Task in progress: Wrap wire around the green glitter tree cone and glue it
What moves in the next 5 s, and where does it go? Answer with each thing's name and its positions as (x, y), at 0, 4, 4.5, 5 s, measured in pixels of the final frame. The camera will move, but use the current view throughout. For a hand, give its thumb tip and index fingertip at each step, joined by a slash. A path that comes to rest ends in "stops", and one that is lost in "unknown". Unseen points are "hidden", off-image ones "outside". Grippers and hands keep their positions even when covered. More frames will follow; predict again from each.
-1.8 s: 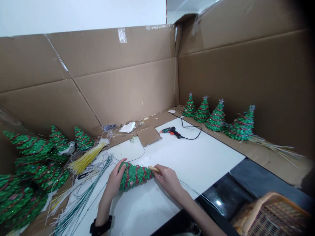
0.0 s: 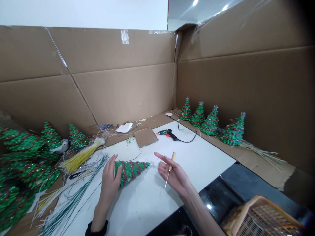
green glitter tree cone: (129, 171) (135, 163) (132, 165) (130, 168)
wooden-handled awl: (171, 165) (152, 167) stops
right hand: (164, 157)/(157, 154) (152, 165)/(148, 163) (150, 163)/(151, 162) (149, 165)/(150, 167)

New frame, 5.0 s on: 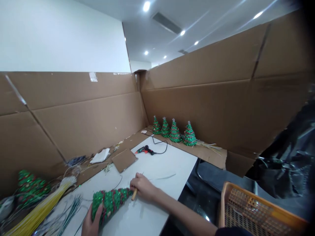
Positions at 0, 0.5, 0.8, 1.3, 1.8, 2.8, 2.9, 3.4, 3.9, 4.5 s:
thin green wire strand: (158, 178) (162, 182) (160, 182) (157, 182) (157, 186) (154, 182) (152, 182) (153, 181) (150, 181) (146, 184)
left hand: (100, 204)/(101, 200) (101, 204)/(101, 201) (100, 204)/(101, 201) (100, 204)/(100, 199) (99, 205)/(100, 200) (99, 209)/(102, 212) (99, 209)/(100, 210) (96, 206)/(97, 203) (97, 207)/(94, 200) (100, 209)/(89, 206)

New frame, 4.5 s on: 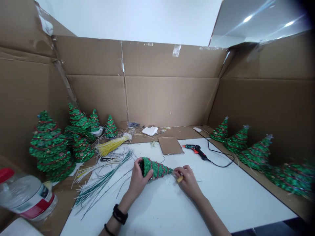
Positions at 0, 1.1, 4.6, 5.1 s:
thin green wire strand: (198, 182) (118, 181) (135, 178) (134, 182)
left hand: (150, 169)/(143, 161) (137, 169)/(142, 162) unknown
right hand: (176, 171)/(174, 173) (174, 171)/(173, 173) (181, 168)/(180, 169) (177, 168)/(175, 168)

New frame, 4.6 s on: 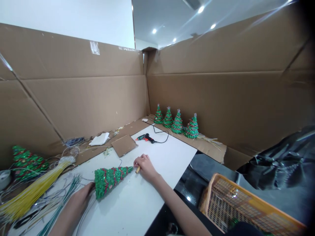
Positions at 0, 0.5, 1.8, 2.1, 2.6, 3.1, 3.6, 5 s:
wooden-handled awl: (138, 169) (135, 173) (135, 169) (140, 166) (135, 171) (134, 172) (133, 174) (147, 141)
thin green wire strand: (85, 213) (84, 219) outside (82, 235) outside outside hidden (85, 235)
right hand: (135, 165)/(135, 166) (131, 167)/(130, 168) (132, 164)/(129, 164) (135, 160)/(139, 168) (131, 166)/(132, 171) (130, 166)/(131, 170) (129, 170)/(130, 170) (145, 139)/(148, 135)

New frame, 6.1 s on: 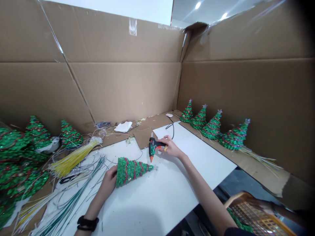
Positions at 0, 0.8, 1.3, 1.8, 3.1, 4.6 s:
wooden-handled awl: (165, 149) (162, 150) (161, 150) (163, 147) (157, 159) (152, 160)
hot glue gun: (154, 146) (152, 148) (152, 148) (154, 145) (170, 137) (170, 137)
thin green wire strand: (102, 220) (102, 221) (102, 220) (102, 220) (102, 217) (110, 209)
right hand: (158, 149)/(156, 141) (155, 151)/(153, 145) (156, 150)/(153, 145) (158, 146)/(156, 141) (150, 165)/(146, 160) (148, 165)/(146, 164)

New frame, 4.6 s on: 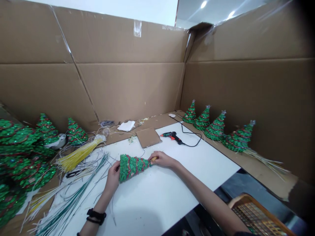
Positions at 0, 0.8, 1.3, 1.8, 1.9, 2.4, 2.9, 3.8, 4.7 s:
wooden-handled awl: (154, 159) (153, 158) (153, 159) (153, 159) (156, 156) (171, 159) (170, 161) (169, 170) (162, 169)
right hand: (150, 164)/(148, 162) (150, 164)/(148, 163) (149, 164)/(148, 164) (150, 164)/(148, 163) (151, 159)/(149, 158) (163, 154)/(160, 165) (160, 156)/(159, 168) (157, 162)/(159, 175) (152, 160)/(154, 173)

